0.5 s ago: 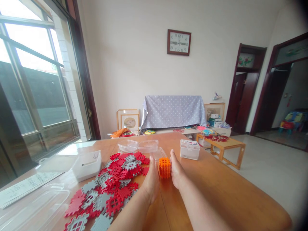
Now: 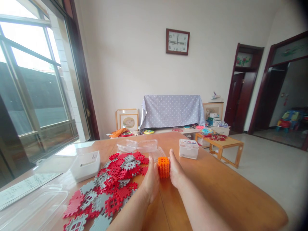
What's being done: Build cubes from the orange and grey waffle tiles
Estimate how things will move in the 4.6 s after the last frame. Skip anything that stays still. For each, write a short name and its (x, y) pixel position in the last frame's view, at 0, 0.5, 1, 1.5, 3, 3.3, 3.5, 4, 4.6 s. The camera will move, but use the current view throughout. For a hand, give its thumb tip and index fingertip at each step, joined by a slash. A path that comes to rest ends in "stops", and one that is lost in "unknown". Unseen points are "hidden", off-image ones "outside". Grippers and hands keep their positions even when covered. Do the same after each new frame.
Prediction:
orange waffle-tile cube: (164, 167) (171, 157) stops
left hand: (153, 157)/(167, 158) (149, 158)/(155, 161) (149, 158)/(155, 167) (153, 156)/(157, 167) (163, 146)/(165, 155) (148, 154)/(151, 159) (122, 159)/(127, 159) (99, 167)/(102, 165) (129, 188)/(127, 172)
right hand: (171, 151)/(162, 157) (183, 149)/(176, 152) (177, 155)/(173, 163) (173, 155)/(170, 162) unknown

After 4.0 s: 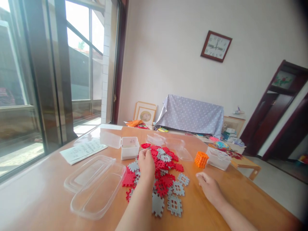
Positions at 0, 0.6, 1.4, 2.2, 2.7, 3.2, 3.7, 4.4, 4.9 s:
left hand: (150, 151)/(150, 150) (173, 176)/(169, 162) (167, 166)/(167, 166) (158, 161)/(159, 159) (161, 161)/(161, 161) (157, 159)/(152, 158) (163, 168)/(151, 155) (156, 166)/(156, 165) (160, 155)/(157, 158)

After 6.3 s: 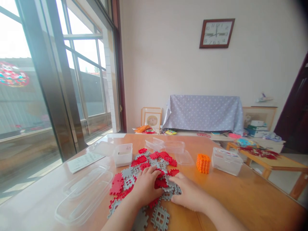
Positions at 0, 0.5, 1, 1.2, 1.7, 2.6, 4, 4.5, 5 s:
solid grey waffle tile: hidden hidden hidden hidden hidden (167, 178) (189, 187) stops
left hand: (161, 193)/(163, 175) (152, 168)/(153, 167) (148, 163)/(148, 159) (151, 168)/(152, 162) (165, 182)/(167, 177) (159, 184)/(163, 171) (166, 191)/(169, 186) (158, 178)/(164, 174) (141, 165)/(143, 162)
right hand: (174, 198)/(168, 180) (163, 169)/(162, 175) (163, 170)/(160, 169) (168, 174)/(165, 173) (173, 177)/(169, 168) (168, 183)/(165, 169) (191, 184)/(191, 182) (188, 176)/(186, 176) (184, 170)/(179, 163)

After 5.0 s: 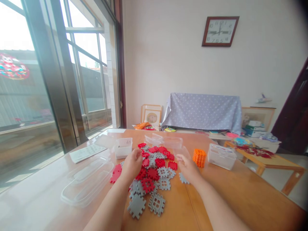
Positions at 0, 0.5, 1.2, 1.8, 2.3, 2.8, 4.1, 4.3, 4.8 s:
solid grey waffle tile: hidden hidden hidden hidden (146, 162) (147, 161) (169, 167) (168, 166) (168, 164)
left hand: (141, 157)/(143, 154) (141, 161)/(144, 161) (145, 168)/(139, 159) (149, 162)/(150, 163) (147, 156)/(146, 156) (146, 161)/(143, 154) (157, 160)/(154, 162) (153, 157)/(150, 155) (157, 159)/(155, 154)
right hand: (181, 163)/(176, 156) (181, 162)/(179, 157) (175, 165)/(172, 162) (174, 165)/(171, 163) (173, 165)/(170, 163) (173, 165)/(170, 162) (170, 161)/(170, 161) (170, 161)/(169, 160) (172, 160)/(171, 160)

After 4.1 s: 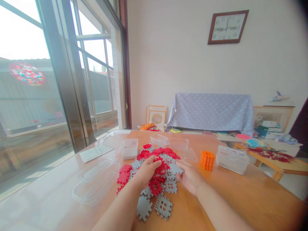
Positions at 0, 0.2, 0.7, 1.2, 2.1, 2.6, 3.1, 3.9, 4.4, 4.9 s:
solid grey waffle tile: (176, 169) (174, 167) (175, 166) (174, 171) (191, 179) (193, 182) stops
solid grey waffle tile: (144, 207) (144, 207) (144, 207) (144, 207) (144, 207) (144, 207) (142, 204) (151, 173) hidden hidden
left hand: (163, 162)/(160, 164) (159, 158)/(156, 157) (163, 161)/(161, 156) (171, 168)/(168, 164) (157, 158)/(156, 158) (143, 161)/(142, 161) (141, 162)/(138, 161) (144, 160)/(142, 160) (152, 166)/(148, 165) (155, 171)/(152, 172)
right hand: (177, 163)/(176, 162) (176, 163)/(175, 161) (178, 161)/(178, 162) (175, 179)/(170, 164) (194, 186)/(188, 174) (159, 199)/(157, 173) (138, 222)/(136, 189) (166, 168)/(163, 165) (159, 190)/(156, 171) (167, 170)/(164, 164)

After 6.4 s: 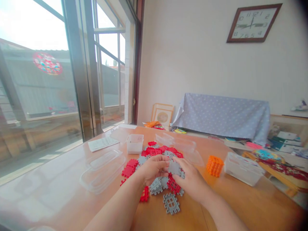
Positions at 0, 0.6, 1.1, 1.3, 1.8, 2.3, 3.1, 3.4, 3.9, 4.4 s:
solid grey waffle tile: (175, 168) (200, 181) (200, 182) (202, 185) (202, 185) hidden hidden hidden hidden hidden
solid grey waffle tile: hidden hidden (161, 168) (161, 168) (159, 165) (168, 165) (199, 178) (198, 181) (198, 185) (198, 185)
left hand: (170, 164)/(169, 162) (168, 159)/(166, 160) (164, 156)/(161, 158) (159, 156)/(157, 157) (156, 170)/(158, 163) (164, 165)/(164, 159) (169, 163)/(167, 161) (169, 163)/(166, 161) (152, 159)/(151, 158) (150, 162)/(146, 160)
right hand: (178, 173)/(173, 158) (204, 189)/(195, 177) (201, 189)/(195, 177) (190, 178)/(186, 172) (174, 183)/(169, 171) (174, 175)/(173, 159) (201, 183)/(196, 173) (201, 190)/(197, 178) (185, 172)/(186, 170) (163, 197)/(160, 173)

